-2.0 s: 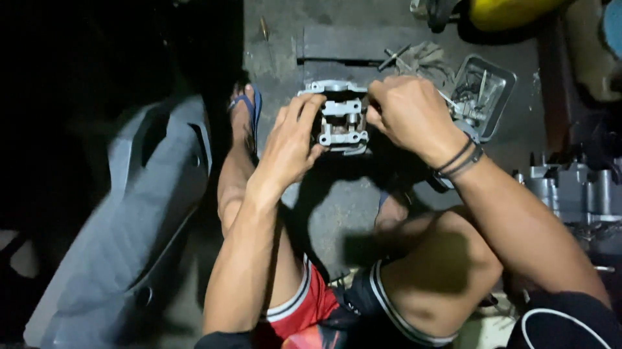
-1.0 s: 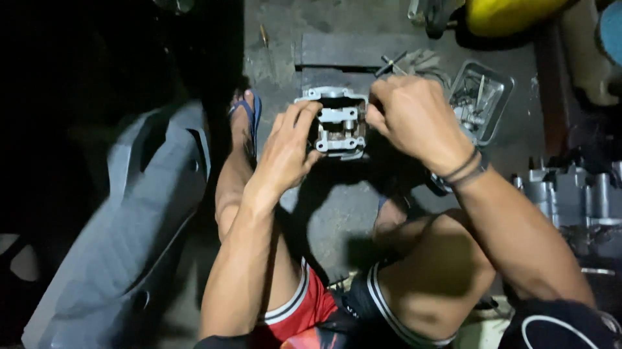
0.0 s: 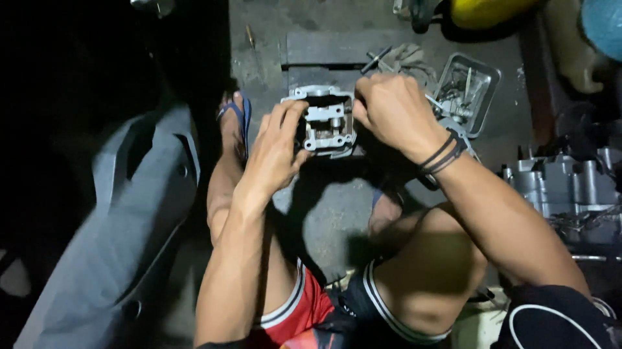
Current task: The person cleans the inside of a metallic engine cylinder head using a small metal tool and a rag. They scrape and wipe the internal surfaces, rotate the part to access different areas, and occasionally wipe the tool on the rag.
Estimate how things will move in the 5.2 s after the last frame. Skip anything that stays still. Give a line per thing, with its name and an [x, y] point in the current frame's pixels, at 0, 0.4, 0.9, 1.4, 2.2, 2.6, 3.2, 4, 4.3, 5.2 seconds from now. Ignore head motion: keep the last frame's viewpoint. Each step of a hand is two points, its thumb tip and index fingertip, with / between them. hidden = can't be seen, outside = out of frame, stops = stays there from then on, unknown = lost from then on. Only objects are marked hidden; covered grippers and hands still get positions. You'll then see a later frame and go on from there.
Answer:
right hand: [357, 104]/[371, 102] [357, 108]/[370, 108] [357, 102]/[366, 102] [360, 104]/[362, 101] [353, 99]/[354, 94] [348, 98]/[353, 93] [350, 98]/[359, 96] [350, 98]/[363, 99] [347, 98]/[360, 100] [352, 105]/[361, 106]

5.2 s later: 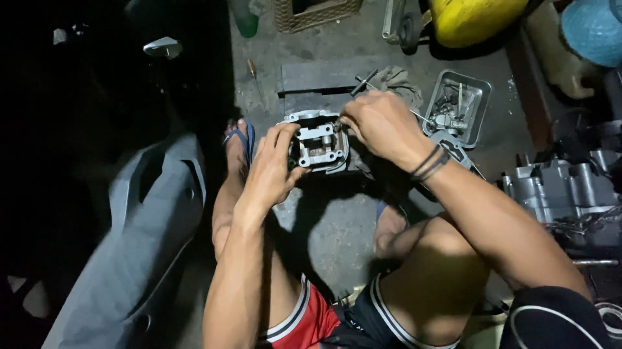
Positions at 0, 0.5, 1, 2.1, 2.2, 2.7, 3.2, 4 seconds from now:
right hand: [345, 120]/[354, 121] [346, 122]/[351, 123] [345, 119]/[350, 122] [341, 112]/[345, 118] [340, 114]/[344, 119] [343, 111]/[346, 118] [341, 111]/[345, 117] [340, 107]/[343, 112]

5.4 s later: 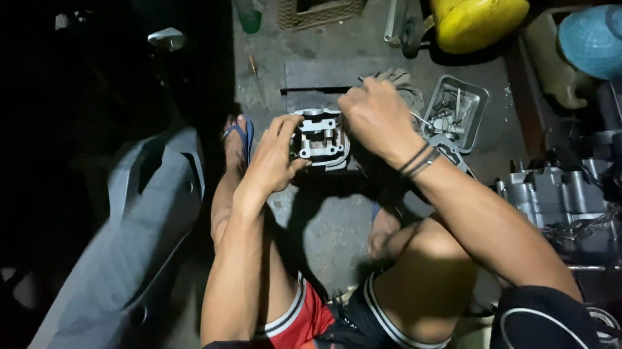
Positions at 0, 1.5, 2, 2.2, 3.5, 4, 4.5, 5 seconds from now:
right hand: [352, 103]/[352, 110] [341, 106]/[345, 109] [341, 103]/[344, 109] [337, 110]/[340, 114] [343, 107]/[348, 105] [342, 114]/[347, 107] [339, 119]/[340, 110] [342, 115]/[346, 105]

